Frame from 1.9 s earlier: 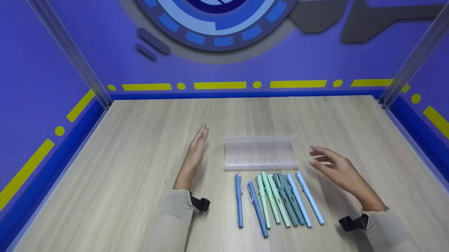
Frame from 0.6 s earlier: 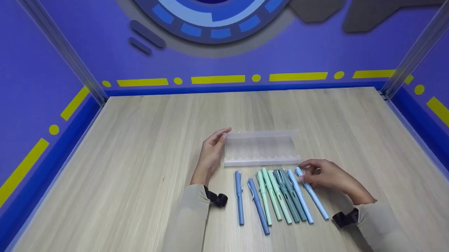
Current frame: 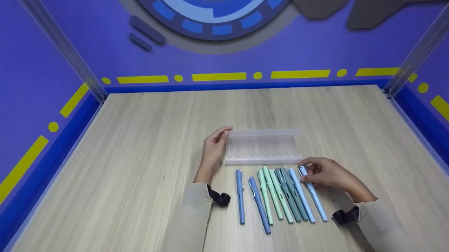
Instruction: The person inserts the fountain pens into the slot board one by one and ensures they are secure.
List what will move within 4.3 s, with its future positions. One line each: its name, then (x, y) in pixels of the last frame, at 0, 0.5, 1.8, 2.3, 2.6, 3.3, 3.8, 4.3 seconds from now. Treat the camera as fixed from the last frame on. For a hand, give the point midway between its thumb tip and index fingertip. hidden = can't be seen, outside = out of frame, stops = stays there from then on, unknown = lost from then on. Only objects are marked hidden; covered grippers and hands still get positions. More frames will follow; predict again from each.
light blue fountain pen: (313, 193) (314, 192) (307, 155) (305, 139) (302, 134) (298, 134) stops
right hand: (301, 175) (304, 173) (306, 137) (307, 122) (307, 118) (300, 120) stops

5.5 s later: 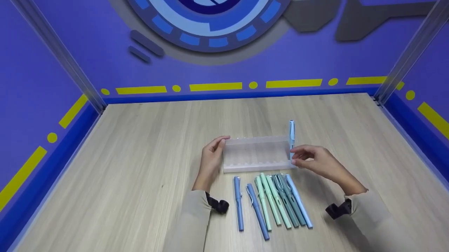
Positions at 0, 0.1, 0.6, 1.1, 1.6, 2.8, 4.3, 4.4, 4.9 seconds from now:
light blue fountain pen: (299, 201) (299, 201) (299, 201) (300, 201) (301, 201) (303, 201) (298, 184) (297, 182) (293, 169)
right hand: (293, 159) (292, 164) (292, 181) (289, 184) (290, 185) (292, 183) (291, 165) (291, 164) (290, 151)

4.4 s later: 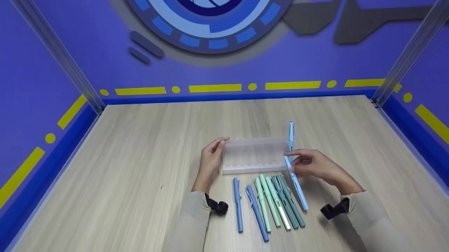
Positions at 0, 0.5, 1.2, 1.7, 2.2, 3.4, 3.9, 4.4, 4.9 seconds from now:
light blue fountain pen: (296, 183) (292, 170) (288, 153) (287, 146) (288, 143) (285, 146) stops
right hand: (290, 165) (289, 152) (290, 136) (291, 132) (293, 129) (289, 134) stops

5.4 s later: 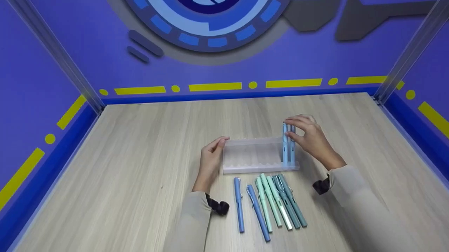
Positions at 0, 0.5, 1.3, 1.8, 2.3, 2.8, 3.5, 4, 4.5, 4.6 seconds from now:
right hand: (287, 130) (288, 130) (295, 133) (293, 148) (285, 169) (287, 178) (284, 182) (283, 182) (280, 182) (280, 183)

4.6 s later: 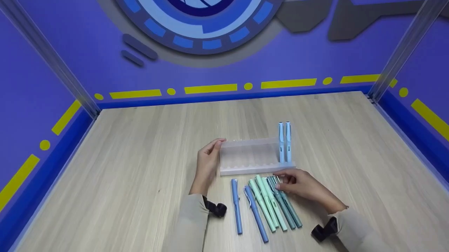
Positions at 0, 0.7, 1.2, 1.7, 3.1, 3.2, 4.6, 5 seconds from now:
dark green fountain pen: (288, 201) (292, 201) (291, 201) (291, 198) (287, 181) (286, 176) (278, 143) (277, 142)
right hand: (277, 183) (279, 182) (280, 182) (280, 180) (279, 162) (279, 158) (280, 127) (279, 127)

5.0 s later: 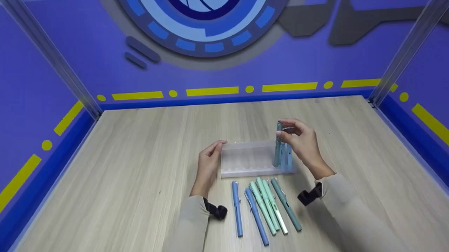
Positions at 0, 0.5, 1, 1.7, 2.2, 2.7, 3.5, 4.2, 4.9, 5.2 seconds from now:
right hand: (280, 130) (278, 133) (277, 135) (278, 136) (277, 136) (275, 136) (274, 134) (277, 132) (281, 139) (281, 150)

